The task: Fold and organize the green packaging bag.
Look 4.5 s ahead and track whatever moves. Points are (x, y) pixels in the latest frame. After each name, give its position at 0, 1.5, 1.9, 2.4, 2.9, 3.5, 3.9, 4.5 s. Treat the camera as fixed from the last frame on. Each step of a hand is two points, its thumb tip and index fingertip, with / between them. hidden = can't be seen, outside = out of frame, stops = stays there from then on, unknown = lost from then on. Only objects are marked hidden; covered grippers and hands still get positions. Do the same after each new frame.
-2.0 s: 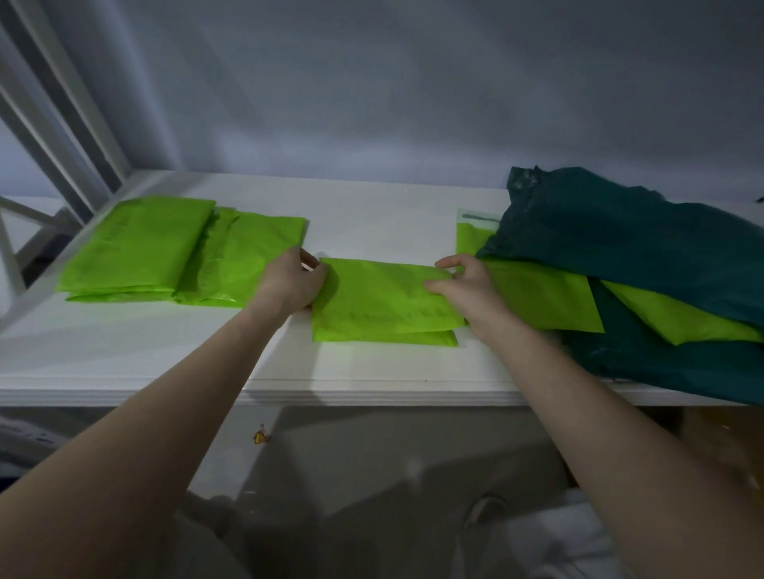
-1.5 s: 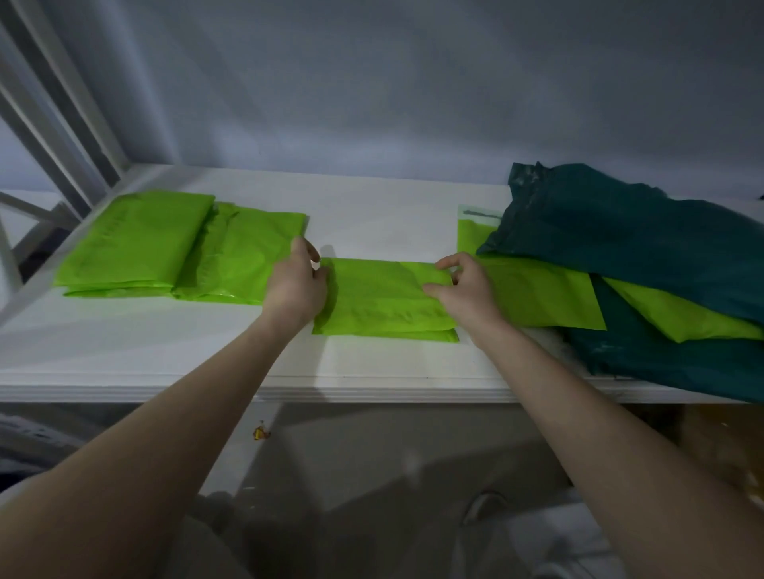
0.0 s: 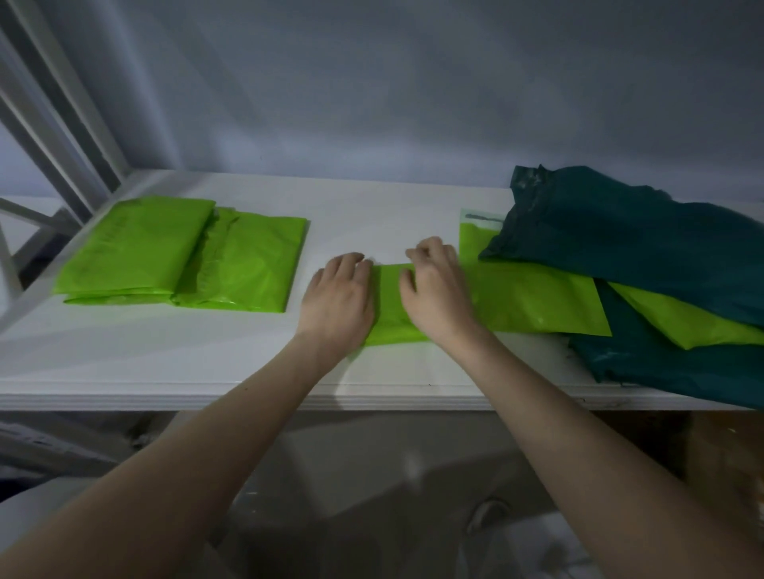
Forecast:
lime green packaging bag: (389, 303) (389, 281) (379, 281) (398, 279) stops
left hand: (369, 287)/(364, 270) (376, 263)/(369, 233) (331, 270)/(339, 241) (333, 323)/(350, 287) (353, 332)/(348, 286) (366, 322)/(368, 282) (377, 322)/(369, 288) (408, 334)/(403, 288)
right hand: (406, 271)/(411, 263) (388, 264)/(407, 239) (379, 276)/(386, 243) (357, 324)/(360, 293) (357, 335)/(358, 299) (373, 336)/(388, 319) (386, 338)/(404, 305) (401, 344)/(405, 299)

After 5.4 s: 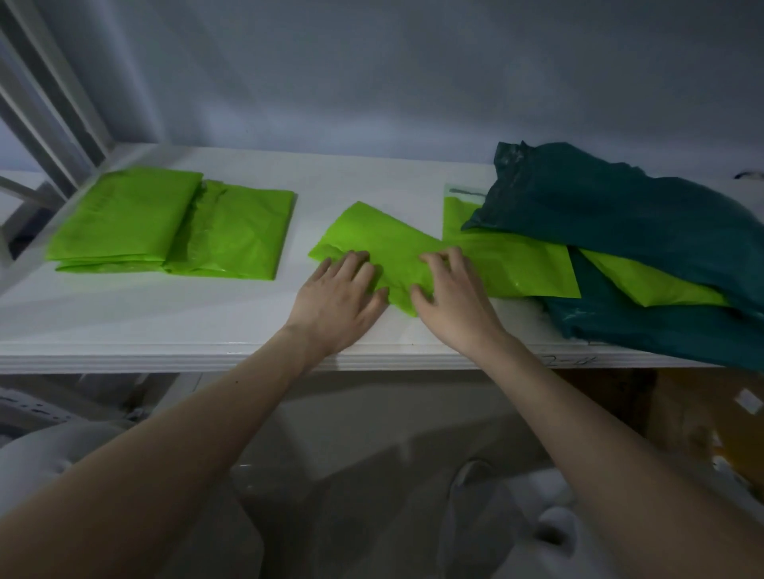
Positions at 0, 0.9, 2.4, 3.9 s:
lime green packaging bag: (388, 254) (358, 243) (235, 214) (227, 219)
left hand: (385, 294)/(363, 286) (329, 257)/(317, 213) (200, 216)/(178, 189) (334, 203)/(323, 160)
right hand: (414, 288)/(427, 264) (386, 263)/(392, 219) (230, 242)/(253, 202) (382, 211)/(401, 171)

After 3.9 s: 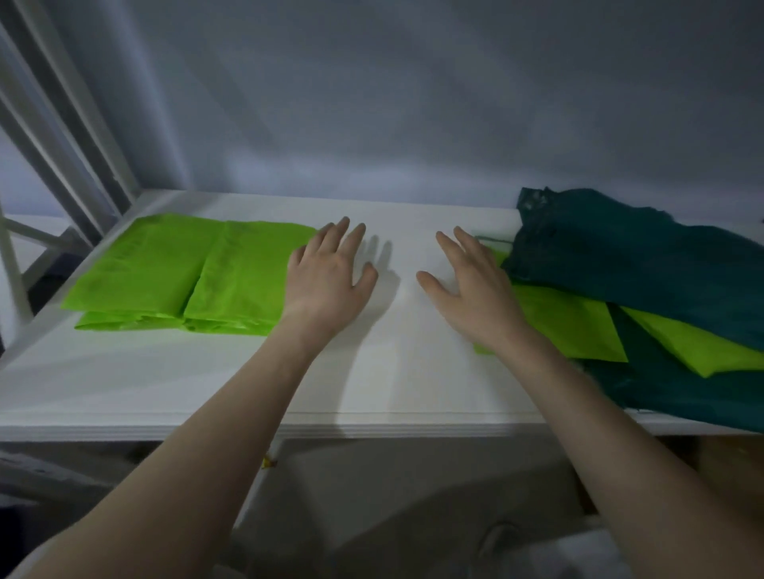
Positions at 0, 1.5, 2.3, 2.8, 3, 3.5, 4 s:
lime green packaging bag: (555, 316) (526, 313) (460, 279) (448, 237) (427, 251) (408, 318) (406, 312)
left hand: (369, 260)/(359, 215) (515, 296)/(493, 276) (427, 278)/(445, 242) (419, 263)/(409, 226) (394, 246)/(388, 238) (372, 306)/(354, 293) (407, 346)/(401, 320)
right hand: (420, 269)/(439, 227) (554, 311)/(566, 291) (536, 315)/(539, 280) (481, 259)/(494, 251) (462, 283)/(481, 254) (448, 326)/(464, 289) (407, 341)/(404, 311)

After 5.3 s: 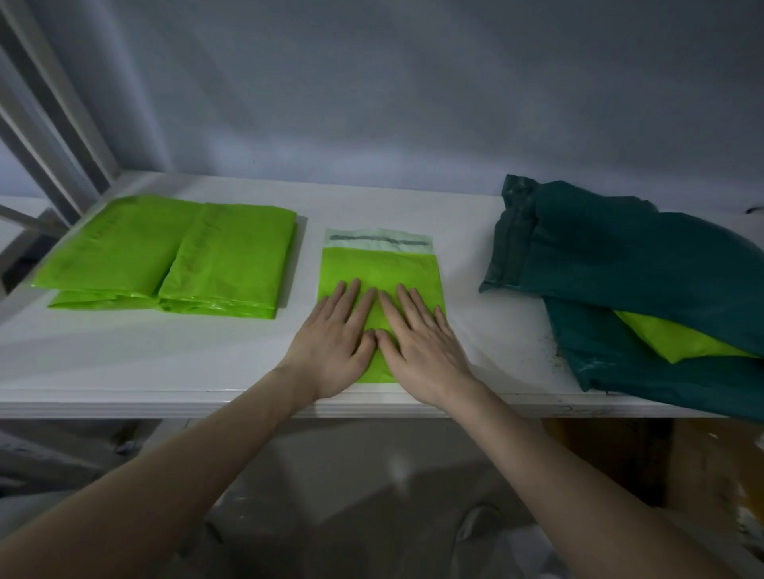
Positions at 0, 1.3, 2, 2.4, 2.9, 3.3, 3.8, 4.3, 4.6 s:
lime green packaging bag: (381, 302) (378, 306) (384, 303) (384, 304) (386, 306) (393, 287) (389, 292) (389, 328) (387, 329)
left hand: (373, 332)/(370, 286) (370, 261)/(364, 232) (374, 264)/(335, 226) (354, 268)/(328, 233) (350, 287)/(332, 266) (353, 250)/(356, 247) (327, 240)/(350, 243) (344, 281)/(310, 260) (339, 288)/(329, 258)
right hand: (377, 328)/(382, 286) (374, 265)/(374, 235) (396, 257)/(421, 229) (423, 277)/(443, 243) (426, 304)/(449, 265) (438, 274)/(444, 262) (474, 236)/(437, 260) (408, 299)/(414, 280) (407, 306)/(414, 283)

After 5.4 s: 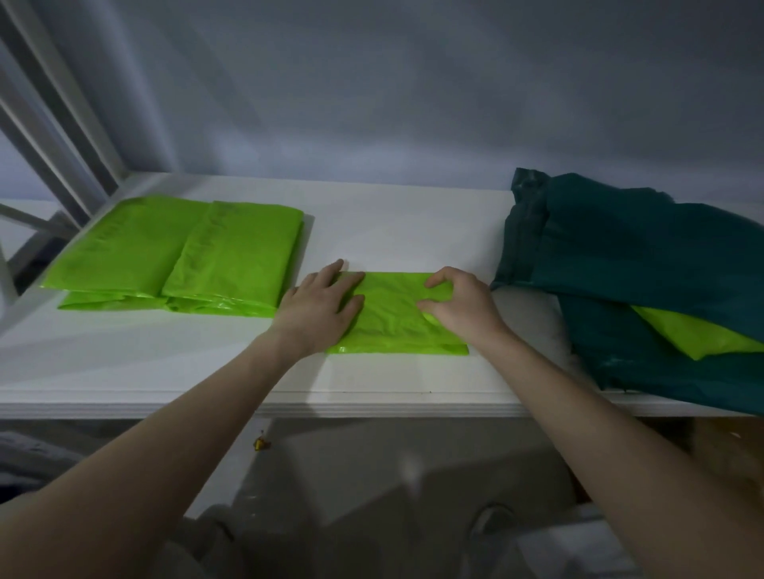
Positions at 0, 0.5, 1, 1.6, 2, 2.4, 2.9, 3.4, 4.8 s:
lime green packaging bag: (394, 312) (383, 308) (397, 294) (399, 290) (405, 290) (407, 293) (405, 290) (407, 290) (409, 316)
left hand: (360, 295)/(361, 267) (377, 318)/(369, 282) (387, 299)/(384, 259) (398, 300)/(360, 245) (372, 349)/(358, 282) (356, 371)/(357, 305) (369, 360)/(360, 313) (375, 359)/(363, 321) (375, 306)/(357, 277)
right hand: (421, 301)/(425, 285) (380, 305)/(384, 272) (392, 298)/(387, 262) (395, 297)/(418, 251) (370, 317)/(377, 282) (364, 352)/(370, 323) (374, 351)/(387, 321) (402, 352)/(411, 315) (430, 311)/(449, 281)

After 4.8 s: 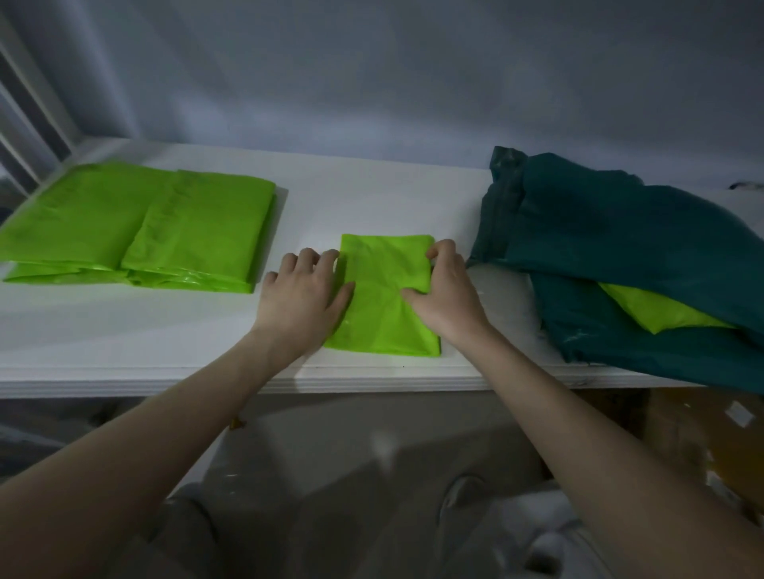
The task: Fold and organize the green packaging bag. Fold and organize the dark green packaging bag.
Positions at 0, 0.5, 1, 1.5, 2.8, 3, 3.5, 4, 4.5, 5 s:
lime green packaging bag: (384, 294) (343, 242) (208, 194) (117, 194) (98, 209) (98, 209) (98, 209) hidden hidden hidden
dark green packaging bag: (623, 233) (623, 233) (623, 233) (623, 233) (623, 233) (623, 233) (623, 233) (693, 253) (694, 148) outside
left hand: (349, 282)/(332, 253) (309, 236)/(305, 215) (152, 204)/(143, 159) (33, 199)/(21, 160) (266, 201)/(275, 171) (364, 226)/(374, 193) (521, 272)/(525, 219) (573, 223)/(570, 221) (630, 201)/(602, 116) outside
right hand: (405, 287)/(424, 257) (367, 248)/(373, 233) (223, 227)/(232, 184) (113, 220)/(132, 183) (316, 205)/(331, 170) (410, 207)/(424, 172) (592, 255)/(617, 207) (593, 268)/(645, 216) outside outside

